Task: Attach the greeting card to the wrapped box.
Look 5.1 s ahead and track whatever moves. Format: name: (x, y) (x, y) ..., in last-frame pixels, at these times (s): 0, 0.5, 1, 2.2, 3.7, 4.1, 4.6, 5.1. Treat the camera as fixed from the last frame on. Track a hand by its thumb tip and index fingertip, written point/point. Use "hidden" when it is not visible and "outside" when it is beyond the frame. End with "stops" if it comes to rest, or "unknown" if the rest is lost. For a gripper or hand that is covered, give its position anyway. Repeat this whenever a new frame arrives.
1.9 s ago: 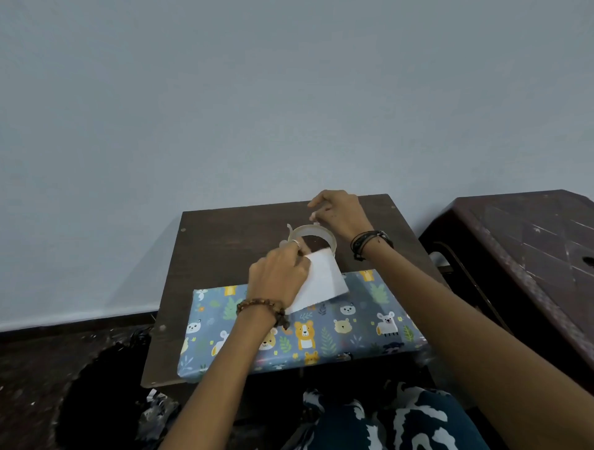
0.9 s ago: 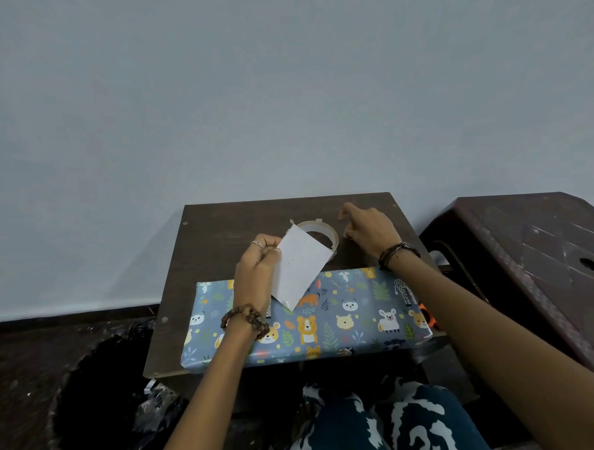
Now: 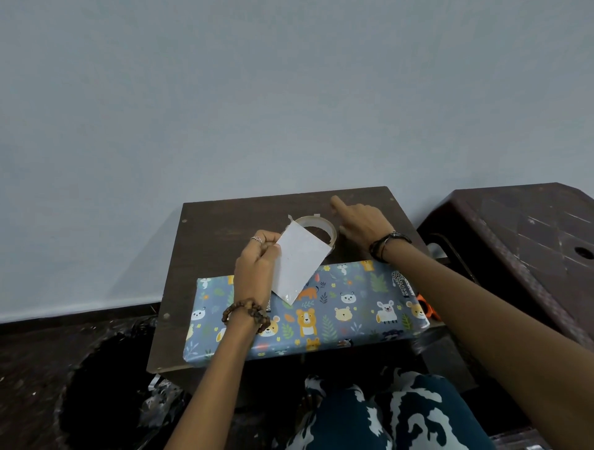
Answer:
white birthday greeting card: (297, 261) (299, 268) (300, 268) (307, 287) (345, 269) (348, 270) (352, 266) (365, 266)
left hand: (274, 244)/(285, 244) (278, 250)/(292, 250) (279, 249)/(294, 249) (301, 260)/(311, 259) (326, 255)/(329, 254) (331, 254)/(334, 249) (335, 256)/(343, 249) (350, 274)/(355, 271)
right hand: (347, 222)/(336, 206) (365, 233)/(361, 213) (350, 216)/(344, 206) (304, 208)/(296, 207) (357, 257)/(351, 252) (366, 273)/(358, 267) (351, 277)/(369, 263) (370, 275)/(400, 251)

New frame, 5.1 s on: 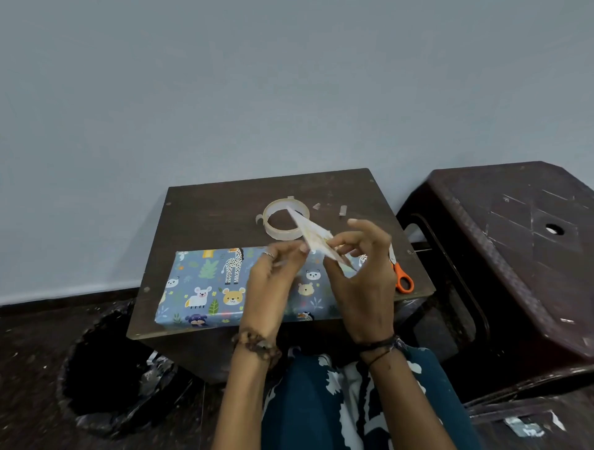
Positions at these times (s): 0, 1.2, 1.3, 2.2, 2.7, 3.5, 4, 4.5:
white birthday greeting card: (317, 238) (275, 256) (274, 258) (270, 273) (273, 274) (276, 275) (279, 275) (268, 272)
roll of clear tape: (286, 218) (286, 218) (286, 218) (286, 218) (286, 218) (284, 219) (292, 209) (436, 180)
left hand: (305, 245)/(310, 242) (270, 250)/(270, 264) (269, 250)/(266, 266) (267, 265)/(227, 253) (268, 283)/(259, 261) (270, 252)/(263, 231) (279, 262)/(266, 244) (416, 184)/(413, 175)
right hand: (325, 247)/(345, 222) (290, 254)/(302, 237) (288, 255)/(301, 236) (284, 267)/(301, 228) (289, 270)/(290, 249) (311, 224)/(299, 226) (296, 221)/(300, 218) (429, 201)/(447, 185)

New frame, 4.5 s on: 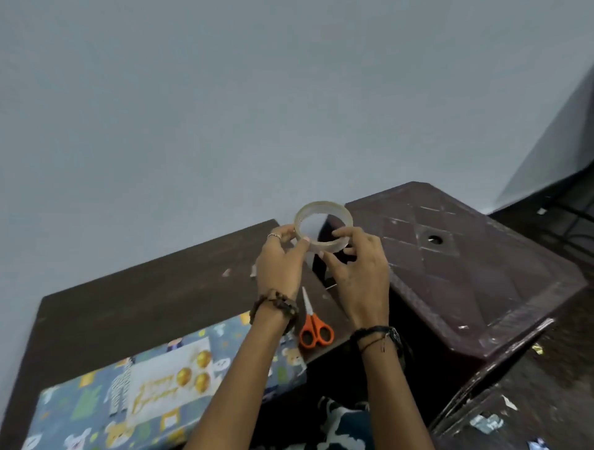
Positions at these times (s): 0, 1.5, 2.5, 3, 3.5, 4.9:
white birthday greeting card: (170, 380) (170, 380) (186, 371) (174, 357) (165, 345) (169, 345)
box wrapped in blue animal-print paper: (167, 390) (167, 390) (178, 383) (191, 357) (182, 349) (178, 354)
roll of clear tape: (323, 226) (389, 233) stops
orange-handled scissors: (313, 324) (389, 256) (418, 270) stops
left hand: (306, 235)/(301, 226) (372, 250)/(376, 251) (239, 366)/(222, 325) (161, 412)/(131, 359) (172, 379)/(155, 332) (233, 278)/(228, 261)
right hand: (320, 249)/(332, 230) (400, 266)/(396, 261) (238, 335)/(230, 326) (212, 382)/(209, 318) (145, 387)/(160, 343) (256, 270)/(252, 262)

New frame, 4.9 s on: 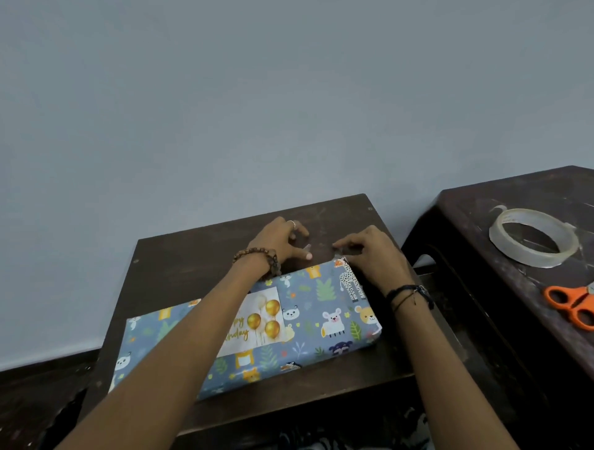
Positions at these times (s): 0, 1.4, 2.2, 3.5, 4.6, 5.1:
small rectangular tape scrap: (338, 253) (344, 232) (324, 242) (266, 308) (255, 310) (247, 306)
small crumpled tape scrap: (307, 248) (305, 245) (319, 237) (271, 302) (261, 305) (254, 301)
left hand: (309, 257)/(305, 236) (305, 234)/(308, 237) (323, 233)/(330, 236) (264, 308)/(277, 286) (256, 300)/(261, 299) (245, 305)/(248, 292)
right hand: (337, 253)/(333, 243) (348, 225)/(339, 231) (324, 240)/(321, 226) (270, 290)/(276, 291) (256, 306)/(270, 264) (257, 298)/(259, 278)

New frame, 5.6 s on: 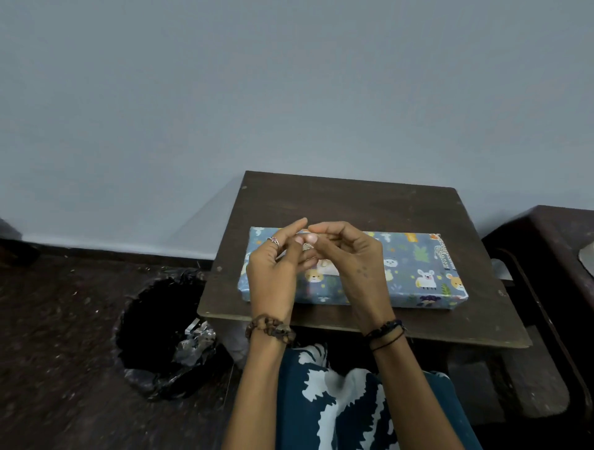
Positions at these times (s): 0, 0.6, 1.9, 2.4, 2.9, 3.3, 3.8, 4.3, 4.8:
white birthday greeting card: (327, 260) (327, 260) (327, 260) (327, 260) (327, 260) (327, 260) (374, 159) (357, 212) (357, 212)
box wrapped in blue animal-print paper: (351, 267) (351, 267) (351, 267) (351, 267) (351, 267) (345, 266) (367, 173) (355, 223) (356, 222)
small rectangular tape scrap: (305, 238) (115, 291) hidden hidden hidden hidden hidden hidden hidden
small crumpled tape scrap: (305, 238) (115, 291) hidden hidden hidden hidden hidden hidden hidden
left hand: (301, 236)/(308, 217) (92, 311)/(101, 297) (123, 369)/(143, 341) unknown
right hand: (308, 236)/(307, 229) (115, 286)/(114, 279) (161, 306)/(160, 306) (127, 275)/(119, 279) (332, 249)/(326, 256) (425, 260)/(445, 260) (472, 201)/(496, 189) (415, 233)/(427, 211) (373, 224)/(367, 214)

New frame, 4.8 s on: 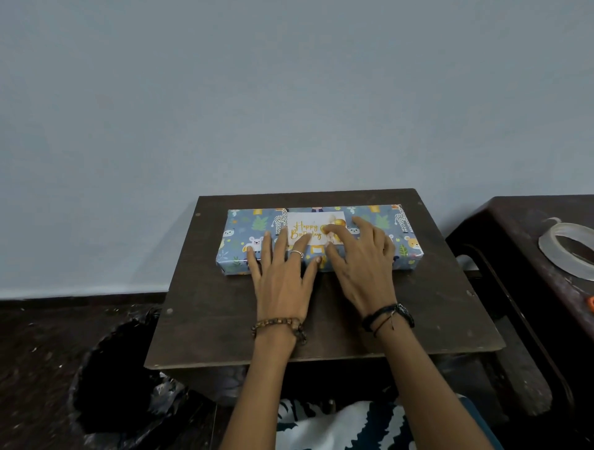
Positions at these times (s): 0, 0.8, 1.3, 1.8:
left hand: (319, 256)/(306, 229) (318, 257)/(305, 231) (313, 262)/(304, 243) (313, 264)/(301, 247)

